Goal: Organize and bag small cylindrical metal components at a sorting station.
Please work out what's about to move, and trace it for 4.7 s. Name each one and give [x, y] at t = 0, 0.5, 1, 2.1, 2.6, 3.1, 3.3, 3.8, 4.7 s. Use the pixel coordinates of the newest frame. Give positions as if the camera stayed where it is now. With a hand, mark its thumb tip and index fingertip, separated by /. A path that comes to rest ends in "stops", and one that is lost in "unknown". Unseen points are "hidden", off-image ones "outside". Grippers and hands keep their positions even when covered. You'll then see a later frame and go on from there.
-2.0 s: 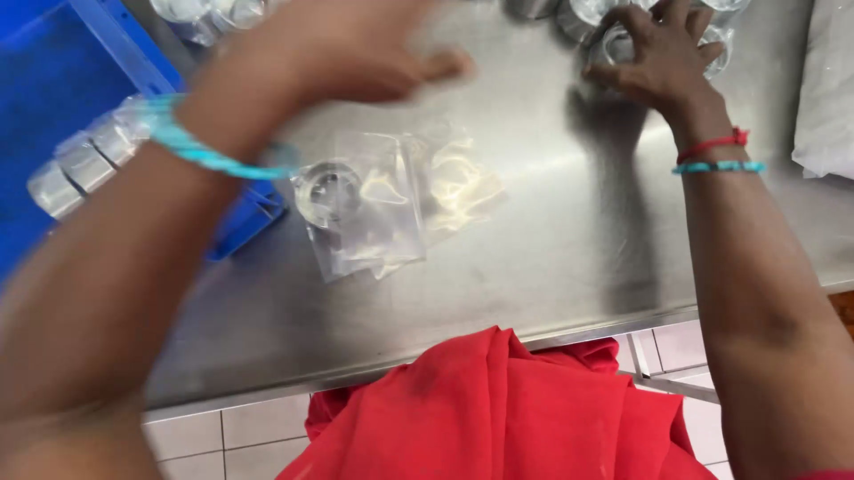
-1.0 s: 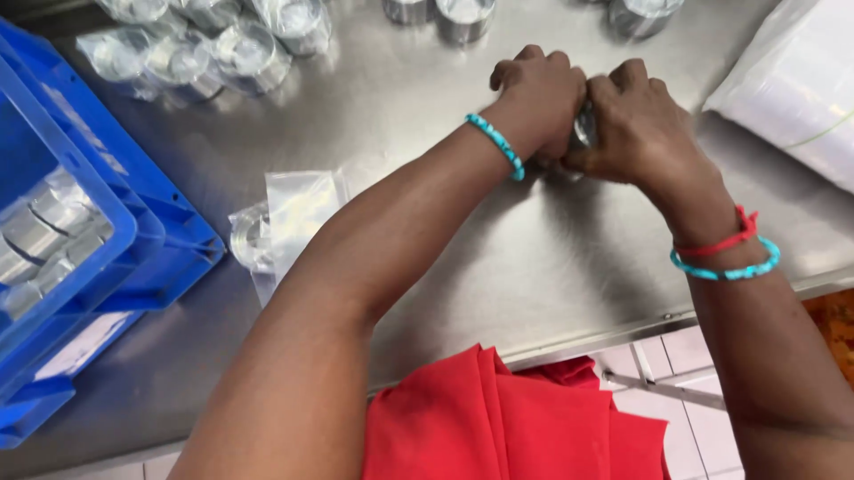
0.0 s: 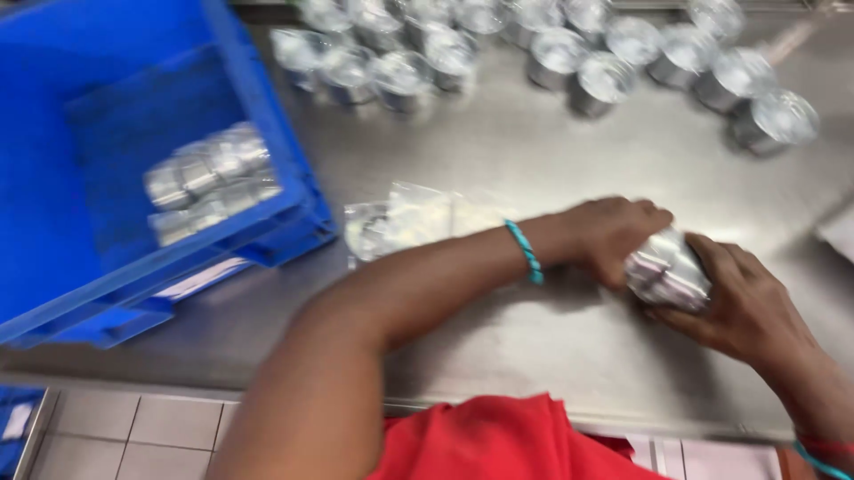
stack of plastic-wrapped metal rings: [664, 271] [372, 140] [205, 99] [248, 114] stops
stack of plastic-wrapped metal rings: [350, 69] [350, 69] [350, 69] [404, 56] [423, 82] [631, 158] [663, 155] [619, 166] [688, 208]
left hand: [630, 284]/[660, 236] [359, 178]/[360, 80] [231, 142]/[211, 73] [373, 46]/[374, 21] [384, 93]/[377, 72] [569, 187]/[596, 97] [610, 186]/[622, 130] [527, 117]/[515, 52] [624, 241]/[699, 154]
right hand: [658, 315]/[696, 237] [427, 198]/[389, 82] [261, 132]/[209, 77] [426, 107]/[413, 57] [469, 117]/[477, 93] [654, 209]/[674, 155] [687, 171]/[730, 99] [625, 189]/[621, 135] [690, 269]/[714, 173]

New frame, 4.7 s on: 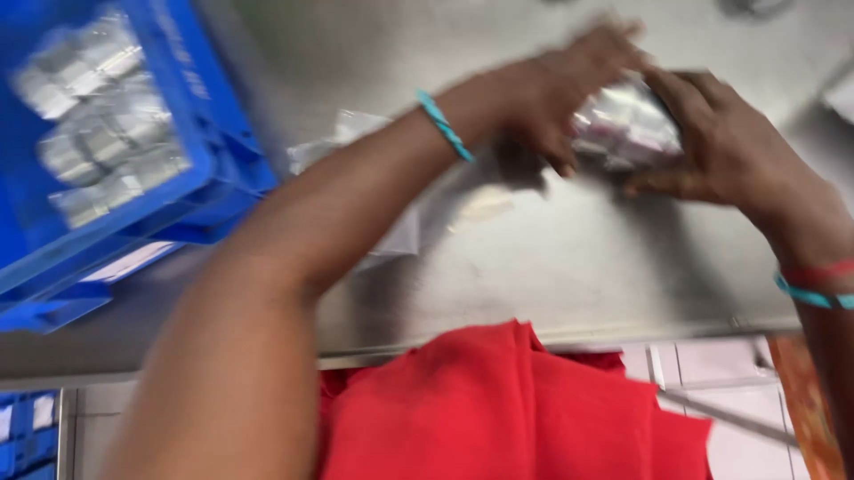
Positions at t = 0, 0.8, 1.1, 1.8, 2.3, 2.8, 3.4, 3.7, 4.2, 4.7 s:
stack of plastic-wrapped metal rings: [623, 123] outside outside [145, 3] outside outside [113, 20] stops
stack of plastic-wrapped metal rings: outside outside outside outside outside outside [590, 59] [635, 141] [619, 191] [619, 154]
left hand: [567, 168]/[638, 57] [81, 40]/outside [97, 33]/outside outside outside [143, 0]/outside [333, 161]/[335, 39] [468, 234]/[492, 157] [558, 229]/[578, 158] [593, 198]/[619, 96]
right hand: [633, 192]/[655, 79] [135, 3]/outside [147, 10]/outside [134, 210]/[147, 190] [105, 44]/[89, 26] [360, 15]/outside [525, 99]/[524, 82] [593, 186]/[594, 161] [601, 222]/[601, 149] [646, 247]/[672, 141]

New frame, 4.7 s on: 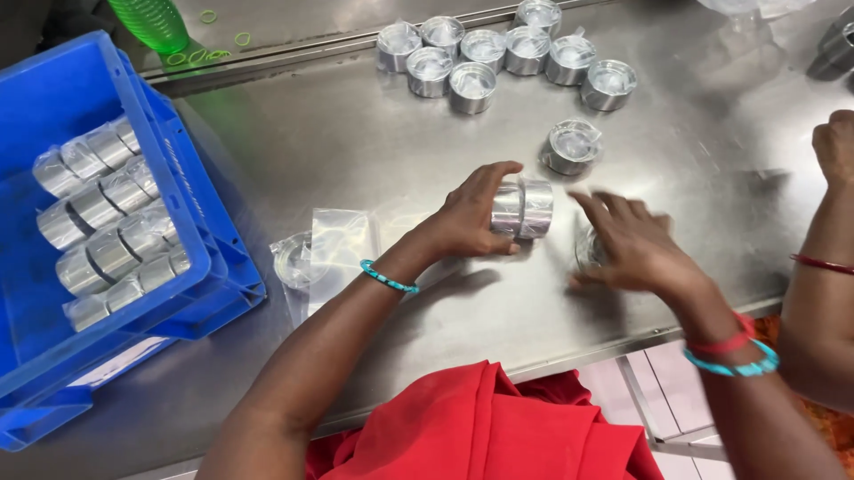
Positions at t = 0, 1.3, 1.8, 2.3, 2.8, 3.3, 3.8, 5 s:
stack of plastic-wrapped metal rings: [531, 211] [552, 234] [448, 246] outside [34, 94] [91, 112] [117, 110] [97, 128]
left hand: [518, 249]/[519, 167] [517, 281]/[533, 206] [420, 272]/[433, 197] outside [70, 137]/[17, 69] [87, 116]/[58, 88] [97, 128]/[90, 104] [118, 134]/[11, 75]
right hand: [573, 285]/[570, 196] [568, 282]/[561, 201] [482, 270]/[469, 186] [16, 258]/outside [110, 116]/[33, 55] [130, 115]/[87, 81] [169, 107]/[164, 106] [433, 114]/[450, 71]

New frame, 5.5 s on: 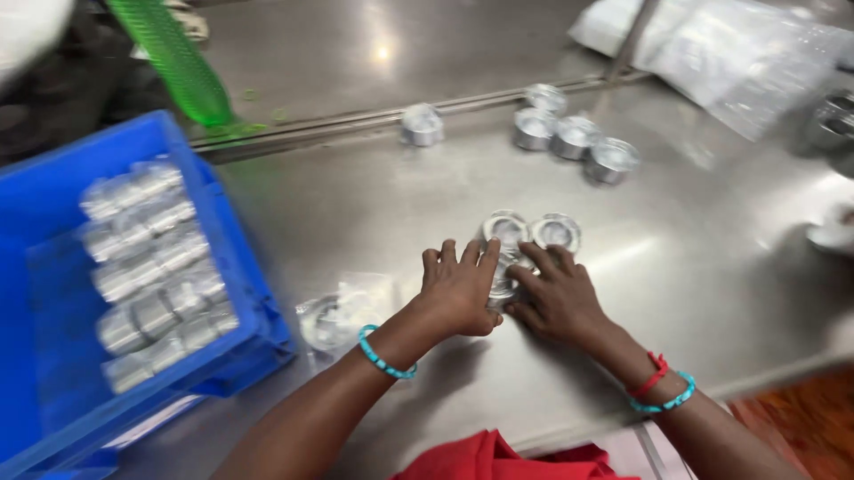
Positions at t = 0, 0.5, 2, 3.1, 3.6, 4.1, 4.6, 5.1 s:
stack of plastic-wrapped metal rings: [523, 253] [553, 260] [556, 266] [485, 330] outside outside [76, 413] [74, 394]
left hand: [495, 322]/[491, 238] [518, 268]/[520, 197] [499, 275]/[520, 228] [471, 348]/[485, 274] outside [1, 476]/[6, 387] [55, 423]/[60, 390] [141, 278]/[127, 212]
right hand: [509, 309]/[512, 268] [567, 282]/[590, 234] [546, 282]/[561, 237] [501, 351]/[494, 282] [27, 433]/outside [86, 441]/[47, 391] [99, 380]/[45, 343] [522, 203]/[521, 162]

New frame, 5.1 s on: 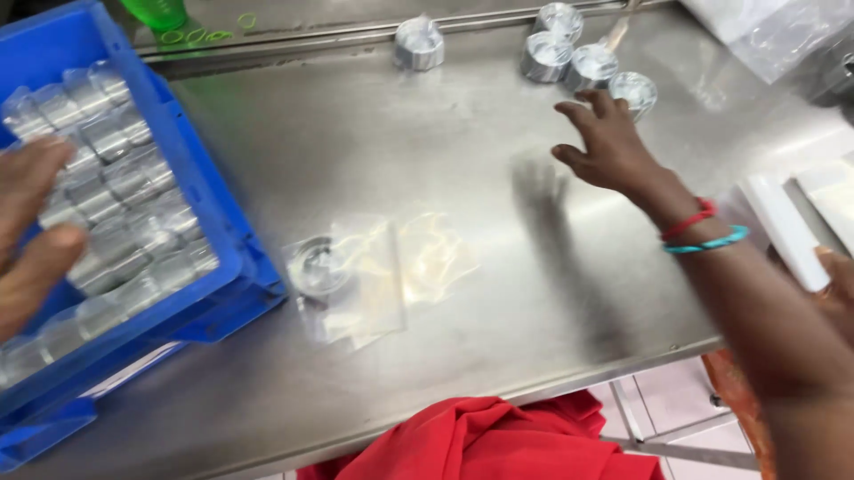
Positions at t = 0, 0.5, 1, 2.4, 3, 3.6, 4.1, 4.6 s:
stack of plastic-wrapped metal rings: [583, 63] [609, 69] [556, 195] [519, 207] [509, 221] [530, 201] [515, 226] [443, 201]
left hand: [126, 218]/[101, 135] [418, 145]/[432, 82] [492, 248]/[517, 164] [512, 237]/[503, 182] [514, 256]/[511, 187] [494, 250]/[491, 153] [491, 269]/[501, 198] [405, 227]/[406, 164]
right hand: [554, 152]/[557, 104] [552, 107]/[572, 72] [503, 264]/[513, 210] [533, 242]/[538, 177] [551, 87]/[578, 42] [566, 225]/[576, 153] [528, 263]/[519, 176] [459, 231]/[433, 140]

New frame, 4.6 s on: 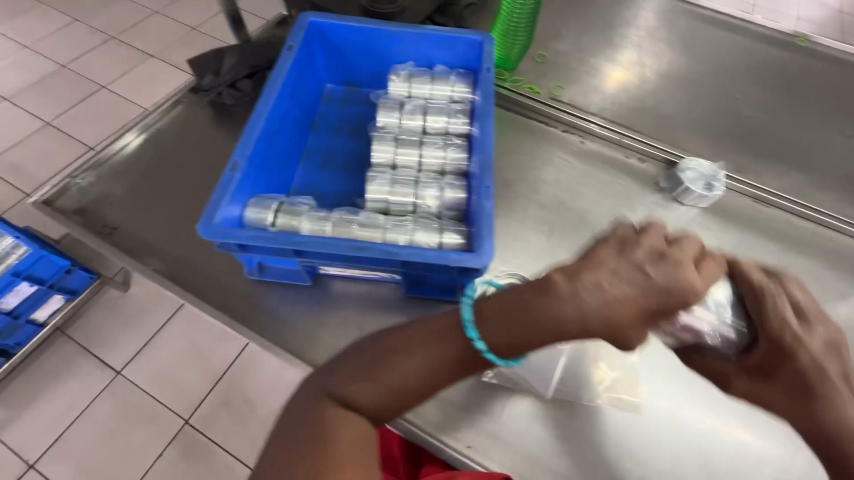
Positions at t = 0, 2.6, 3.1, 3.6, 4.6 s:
stack of plastic-wrapped metal rings: [705, 313] hidden hidden hidden [363, 189]
right hand: [676, 343]/[721, 259] [370, 303]/[388, 292] [369, 257]/[370, 227] [661, 305]/[633, 291] outside/[611, 416]

